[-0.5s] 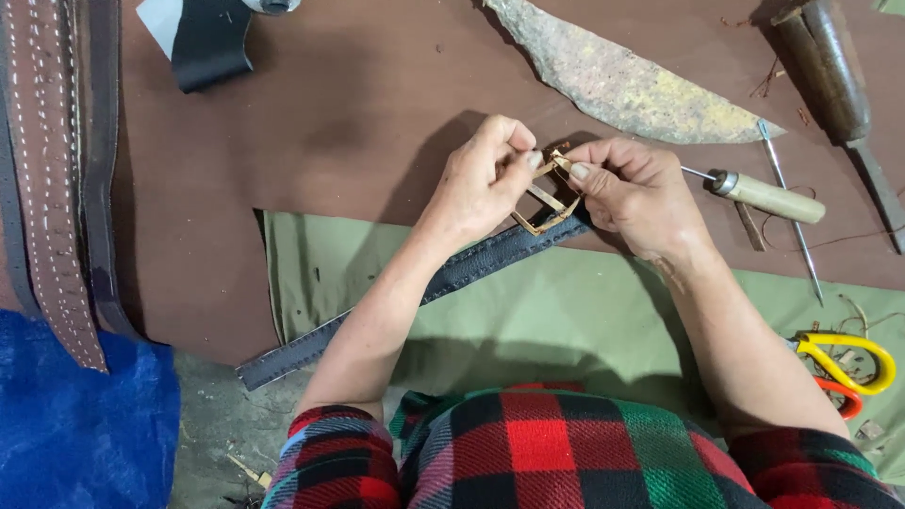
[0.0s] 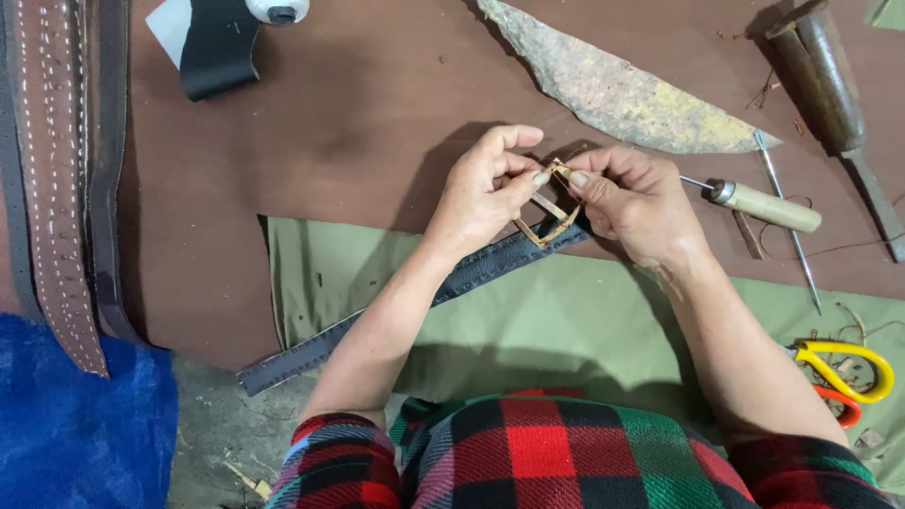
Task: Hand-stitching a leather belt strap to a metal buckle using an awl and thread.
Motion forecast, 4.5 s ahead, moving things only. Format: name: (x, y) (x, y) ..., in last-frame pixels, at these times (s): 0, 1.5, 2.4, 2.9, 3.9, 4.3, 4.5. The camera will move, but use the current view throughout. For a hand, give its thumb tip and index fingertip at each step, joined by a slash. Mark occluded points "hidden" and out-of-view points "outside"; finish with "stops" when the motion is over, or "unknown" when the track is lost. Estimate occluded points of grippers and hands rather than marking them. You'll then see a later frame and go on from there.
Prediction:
left hand: (540, 177)/(539, 136) (542, 173)/(544, 138) (541, 179)/(541, 144) (538, 187)/(544, 161) (514, 179)/(524, 175) (541, 191)/(551, 178) (539, 185)/(552, 180)
right hand: (575, 178)/(573, 178) (572, 180)/(573, 176) (551, 180)/(556, 177) (533, 198)/(542, 194) (545, 199)/(550, 195) (549, 194)/(554, 191) (549, 192)/(554, 191)

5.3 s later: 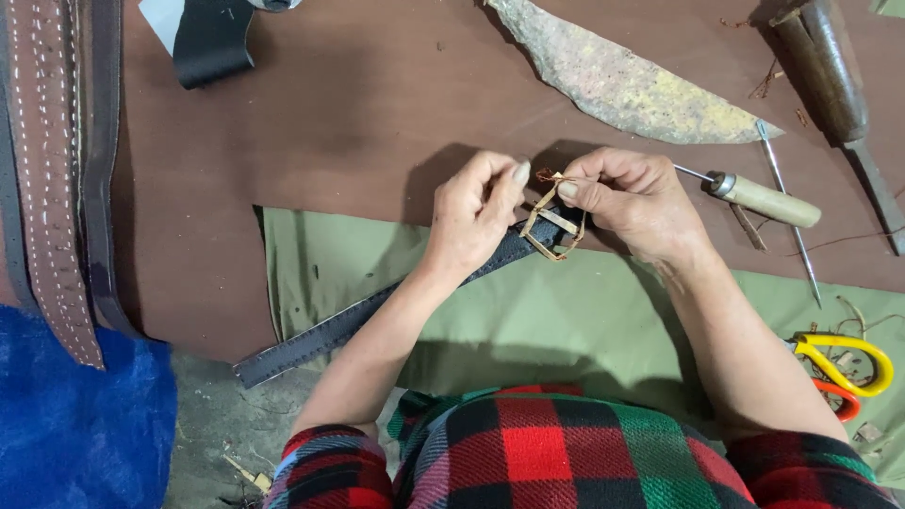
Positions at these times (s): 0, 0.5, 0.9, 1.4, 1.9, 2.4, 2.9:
left hand: (518, 171)/(522, 174) (539, 181)/(554, 168) (532, 172)/(537, 169) (514, 191)/(520, 188) (552, 197)/(547, 128) (547, 177)/(552, 154) (539, 185)/(540, 139)
right hand: (540, 193)/(547, 189) (557, 191)/(561, 186) (568, 188)/(573, 187) (571, 179)/(578, 179) (557, 185)/(562, 186) (567, 173)/(563, 175) (573, 169)/(570, 167)

